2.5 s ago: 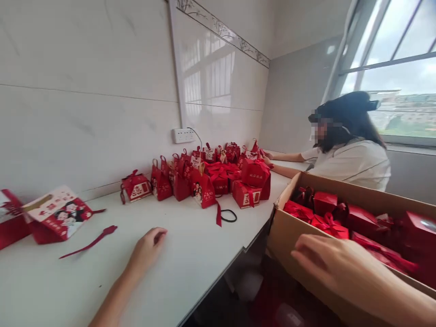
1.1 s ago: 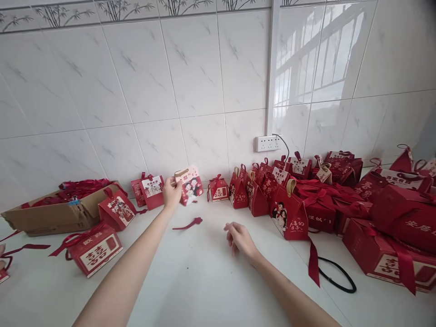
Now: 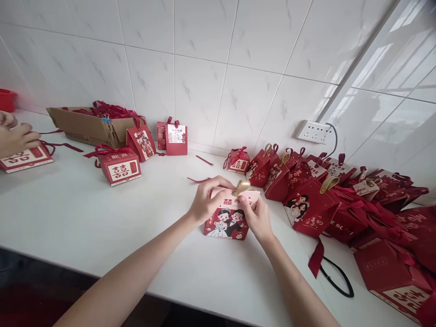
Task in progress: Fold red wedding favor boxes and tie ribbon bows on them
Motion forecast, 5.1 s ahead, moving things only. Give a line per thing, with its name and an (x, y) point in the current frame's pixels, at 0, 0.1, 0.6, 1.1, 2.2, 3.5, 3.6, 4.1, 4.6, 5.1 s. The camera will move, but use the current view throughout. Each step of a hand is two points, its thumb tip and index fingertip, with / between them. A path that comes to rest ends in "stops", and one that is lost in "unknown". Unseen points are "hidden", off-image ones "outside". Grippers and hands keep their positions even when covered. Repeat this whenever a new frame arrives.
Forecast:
left hand: (229, 190)/(233, 192) (231, 195)/(237, 191) (237, 199)/(235, 183) (238, 198)/(233, 201) (239, 197)/(233, 200) (239, 197)/(231, 202) stops
right hand: (239, 196)/(240, 201) (240, 196)/(241, 202) (247, 196)/(252, 196) (240, 198)/(242, 198) (240, 198)/(244, 196) (240, 198)/(241, 200) (240, 197)/(240, 200) (240, 197)/(240, 202) (240, 197)/(244, 197) (240, 198)/(241, 201)

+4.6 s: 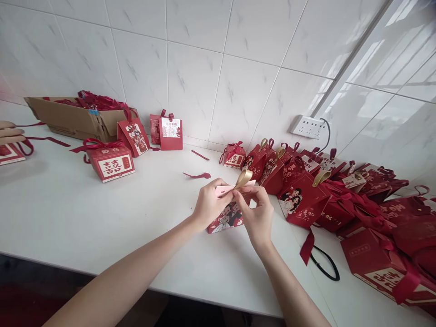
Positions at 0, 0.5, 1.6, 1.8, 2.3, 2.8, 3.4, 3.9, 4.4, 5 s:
left hand: (235, 192)/(227, 197) (234, 191)/(225, 198) (234, 192)/(237, 190) (235, 193)/(239, 190) (235, 193)/(237, 194) (237, 191)/(239, 192) (237, 191)/(237, 193) (236, 191)/(237, 192) (238, 193)/(239, 196) (237, 195)/(237, 198)
right hand: (236, 192)/(239, 191) (236, 192)/(237, 195) (239, 193)/(240, 196) (241, 192)/(241, 198) (239, 194)/(241, 197) (249, 193)/(245, 192) (245, 193)/(240, 191) stops

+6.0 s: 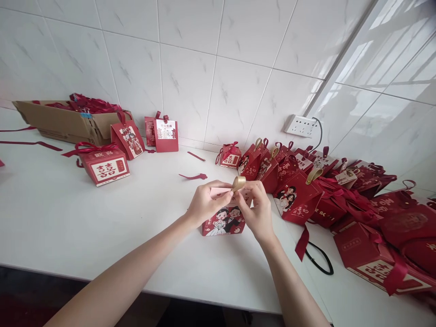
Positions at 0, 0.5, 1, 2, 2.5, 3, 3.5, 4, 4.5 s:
left hand: (234, 193)/(236, 189) (232, 193)/(234, 195) (233, 194)/(233, 197) (231, 194)/(233, 197) (231, 194)/(235, 194) (232, 194)/(236, 193) (238, 199)/(235, 194) (234, 194)/(235, 198) (234, 193)/(233, 200)

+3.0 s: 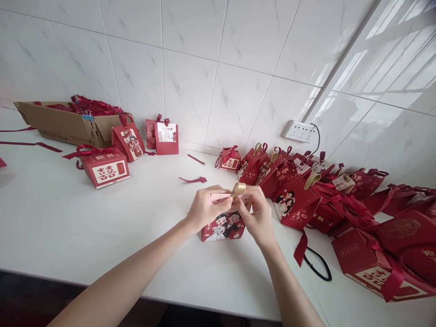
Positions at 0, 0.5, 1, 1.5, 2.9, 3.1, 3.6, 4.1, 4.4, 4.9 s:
left hand: (232, 199)/(236, 198) (239, 204)/(236, 199) (235, 198)/(235, 203) (235, 198)/(234, 205) (235, 198)/(238, 202) (236, 198)/(237, 203) (236, 197)/(236, 202) (230, 204)/(236, 196) (230, 195)/(225, 183) (236, 201)/(233, 196)

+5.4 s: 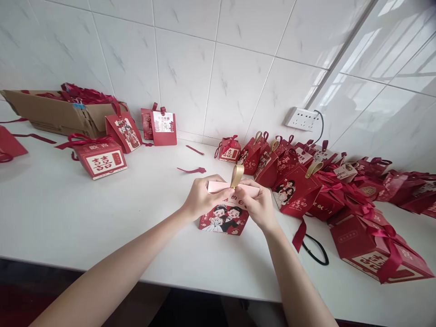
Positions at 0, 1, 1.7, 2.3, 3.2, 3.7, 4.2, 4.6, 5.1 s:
left hand: (236, 189)/(228, 193) (236, 199)/(242, 183) (231, 182)/(224, 173) (238, 192)/(233, 191) (236, 190)/(236, 195) (235, 190)/(231, 196) (237, 192)/(225, 196) (239, 192)/(236, 192) (237, 189)/(232, 200)
right hand: (236, 187)/(234, 191) (232, 191)/(237, 167) (244, 182)/(243, 180) (250, 180)/(249, 184) (241, 187)/(241, 190) (240, 187)/(240, 192) (241, 183)/(240, 194) (241, 183)/(240, 193) (239, 187)/(240, 194)

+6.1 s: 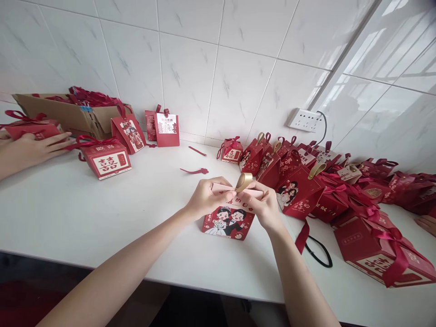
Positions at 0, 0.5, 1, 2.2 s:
red bride-and-groom favor box with gold ribbon loop: (229, 214) (229, 213) (229, 214) (230, 199)
left hand: (236, 193)/(233, 198) (235, 192)/(236, 200) (234, 194)/(234, 198) (222, 182)/(219, 165)
right hand: (239, 193)/(240, 196) (239, 193)/(241, 196) (239, 193)/(241, 197) (237, 184)/(237, 179)

